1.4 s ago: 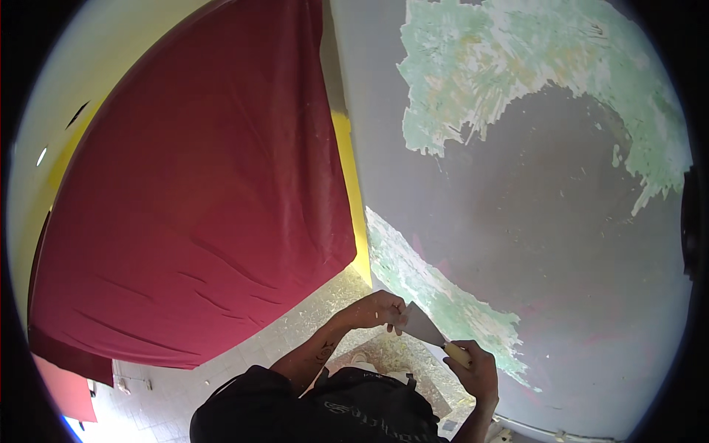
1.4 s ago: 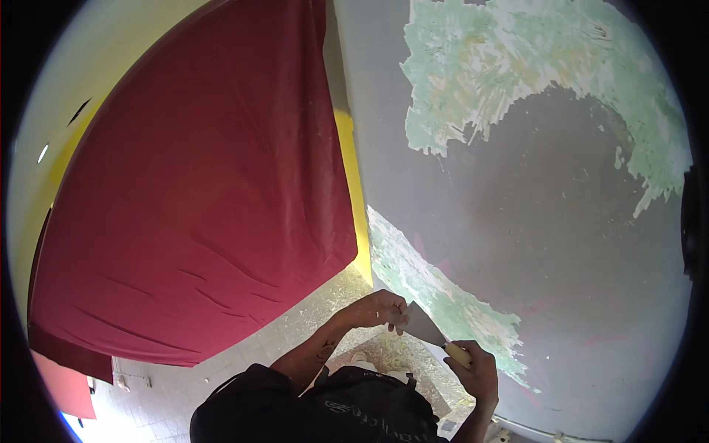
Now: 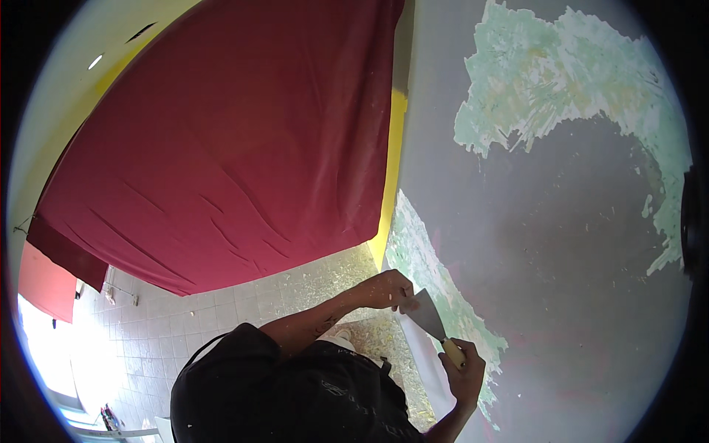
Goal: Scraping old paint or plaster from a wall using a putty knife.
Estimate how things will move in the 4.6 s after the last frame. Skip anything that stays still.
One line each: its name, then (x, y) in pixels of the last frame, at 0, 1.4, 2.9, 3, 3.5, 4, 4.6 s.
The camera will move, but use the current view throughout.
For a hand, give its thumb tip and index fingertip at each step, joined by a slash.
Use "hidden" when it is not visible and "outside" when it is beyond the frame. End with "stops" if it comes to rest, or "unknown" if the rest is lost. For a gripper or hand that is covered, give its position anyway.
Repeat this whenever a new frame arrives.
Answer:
putty knife with wooden handle: (436, 331) (461, 337) (449, 277) (449, 273) (441, 275) (437, 273) (436, 270)
left hand: (419, 306)/(405, 307) (411, 291)/(416, 288) (398, 241)/(391, 239) (398, 241)/(389, 239) (376, 227)/(368, 236) (374, 233)/(373, 231) (377, 228)/(378, 226)
right hand: (440, 355)/(454, 342) (465, 362)/(477, 349) (454, 301)/(467, 288) (454, 297)/(468, 284) (448, 296)/(461, 284) (440, 297)/(455, 287) (438, 294)/(453, 282)

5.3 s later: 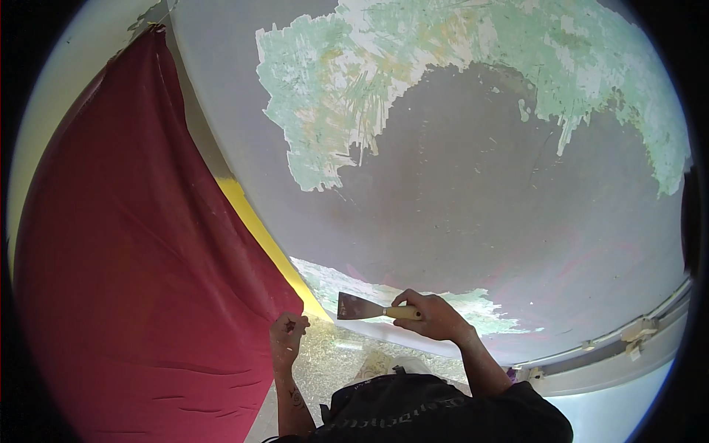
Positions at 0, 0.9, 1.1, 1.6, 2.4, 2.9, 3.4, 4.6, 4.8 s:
putty knife with wooden handle: (378, 310) (375, 313) (374, 312) (352, 326) (320, 289) (286, 248) (268, 183) (303, 112) (296, 111)
left hand: (305, 320)/(304, 323) (306, 321)/(305, 319) (310, 325)/(307, 317) (358, 333)/(353, 317) (338, 293)/(329, 290) (289, 244)/(296, 250) (233, 184)/(251, 186) (347, 123)/(331, 122) (342, 124)/(324, 124)
right hand: (397, 325)/(400, 305) (393, 328)/(395, 308) (392, 327)/(395, 308) (365, 339)/(358, 314) unknown

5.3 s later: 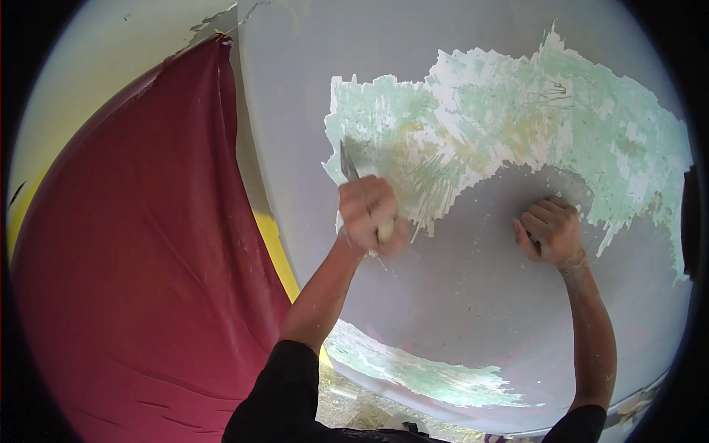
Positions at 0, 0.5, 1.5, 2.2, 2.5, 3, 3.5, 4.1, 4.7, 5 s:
putty knife with wooden handle: (359, 187) (355, 181) (365, 199) (366, 208) (370, 208) (341, 180) (353, 216) (366, 223) (360, 226) (361, 217)
left hand: (403, 213)/(385, 211) (393, 197)/(378, 197) (415, 222)/(393, 220) (412, 239)/(396, 235) (418, 241)/(400, 232) (377, 176)/(359, 190) (377, 217)/(358, 226) (401, 238)/(386, 239) (403, 245)/(390, 247) (390, 242)/(377, 242)

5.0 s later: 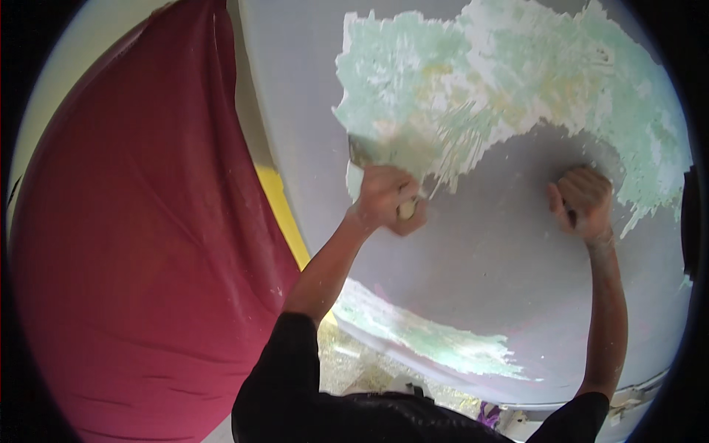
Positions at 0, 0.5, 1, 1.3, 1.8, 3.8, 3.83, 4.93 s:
putty knife with wooden handle: (378, 175) (366, 188) (372, 177) (379, 189) (375, 191) (377, 183) (363, 178) (370, 215)
left hand: (408, 203)/(395, 203) (397, 207)/(382, 205) (397, 207)/(383, 211) (418, 207)/(402, 207) (410, 196)/(391, 195) (413, 181)/(397, 192) (410, 180)/(394, 189) (417, 259)/(399, 255)
right hand: (554, 185)/(570, 205) (555, 190)/(572, 209) (557, 186)/(574, 206) (558, 189)/(575, 209) (558, 188)/(575, 207) (567, 182)/(582, 204) (567, 180)/(582, 202) (574, 185)/(587, 206)

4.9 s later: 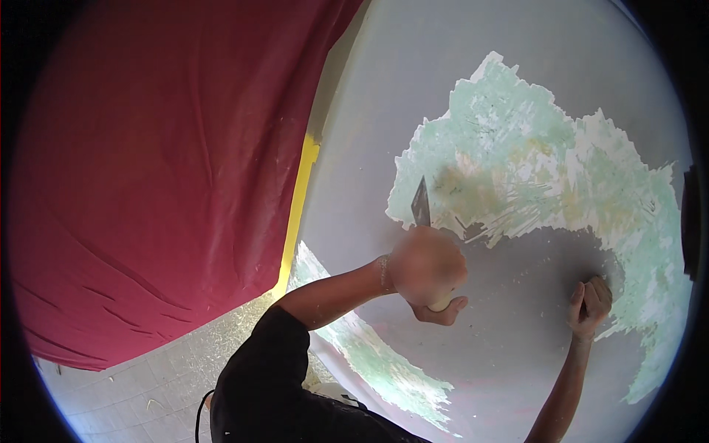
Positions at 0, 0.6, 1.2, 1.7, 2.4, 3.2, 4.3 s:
putty knife with wooden handle: (427, 233) (429, 193) (394, 153) (430, 200) (409, 180) (425, 179) (414, 172)
left hand: (452, 290)/(439, 281) (458, 235)/(445, 224) (425, 192)/(410, 183) (444, 217)/(431, 207) (436, 220)/(423, 212) (457, 222)/(438, 215) (450, 199)/(438, 196)

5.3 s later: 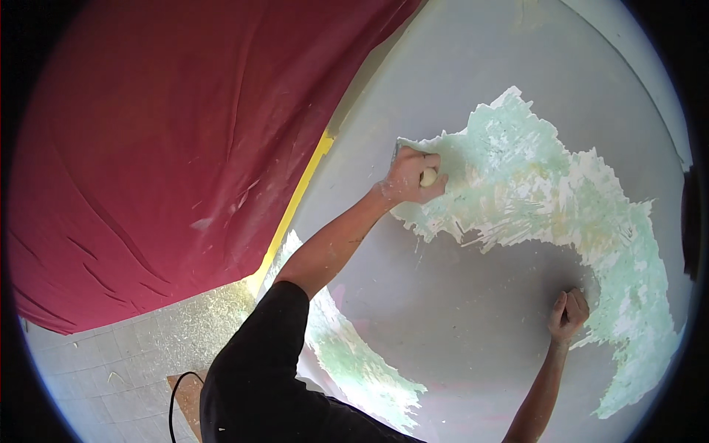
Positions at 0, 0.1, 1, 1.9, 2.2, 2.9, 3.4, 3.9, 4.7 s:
putty knife with wooden handle: (414, 166) (424, 178) (420, 265) (397, 343) (393, 354) (397, 368) (400, 367) (400, 336) (392, 296)
left hand: (447, 187)/(432, 180) (455, 203)/(439, 193) (436, 292)/(420, 280) (390, 386)/(400, 378) (380, 369)/(376, 362) (393, 384)/(386, 383) (388, 388)/(378, 382) (390, 355)/(387, 347) (389, 275)/(380, 269)
right hand: (565, 292)/(564, 309) (566, 293)/(565, 311) (562, 294)/(561, 312) (391, 348)/(380, 348) (396, 357)/(382, 357) (393, 377)/(387, 371) (397, 377)/(391, 376) (413, 382)/(411, 369) (499, 388)/(491, 384)

